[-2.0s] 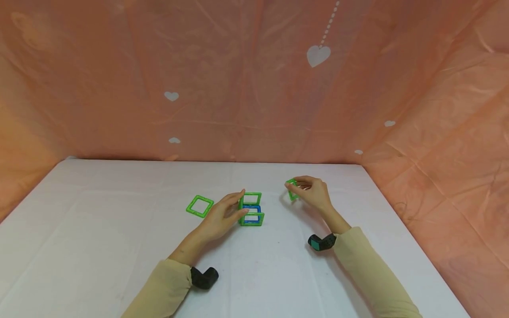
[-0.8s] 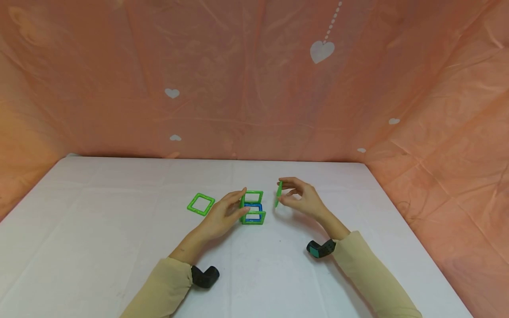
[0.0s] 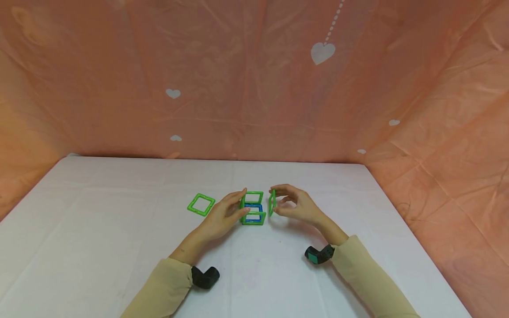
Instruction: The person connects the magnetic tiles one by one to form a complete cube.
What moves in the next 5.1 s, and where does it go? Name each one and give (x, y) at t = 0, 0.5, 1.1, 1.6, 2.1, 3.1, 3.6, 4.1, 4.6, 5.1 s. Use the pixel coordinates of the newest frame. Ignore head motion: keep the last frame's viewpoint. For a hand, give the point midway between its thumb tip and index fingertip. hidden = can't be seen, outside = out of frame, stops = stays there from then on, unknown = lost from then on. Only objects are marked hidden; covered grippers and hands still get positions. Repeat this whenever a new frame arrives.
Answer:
green square magnetic tile: (201, 204) (201, 204) (201, 204) (201, 204) (201, 204) (201, 204) (202, 206) (201, 210) (212, 201) (232, 194)
left hand: (245, 199) (245, 199) (245, 199) (244, 199) (244, 199) (212, 201) (202, 206) (199, 212) (208, 203) (230, 195)
right hand: (269, 200) (265, 204) (263, 203) (261, 204) (259, 206) stops

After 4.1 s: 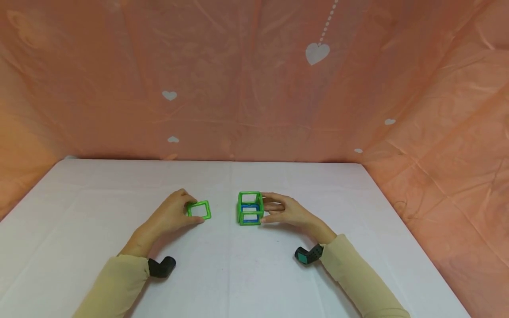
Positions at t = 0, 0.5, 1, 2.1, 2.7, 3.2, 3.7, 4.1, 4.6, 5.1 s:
green square magnetic tile: (199, 210) (209, 202) (229, 195) (247, 197) (249, 200) stops
left hand: (197, 213) (206, 204) (227, 196) (245, 198) (249, 202) (241, 195) stops
right hand: (257, 208) (258, 208) (257, 208) (256, 209) (257, 209) (257, 206) (260, 195) (256, 193) (254, 195) (253, 196)

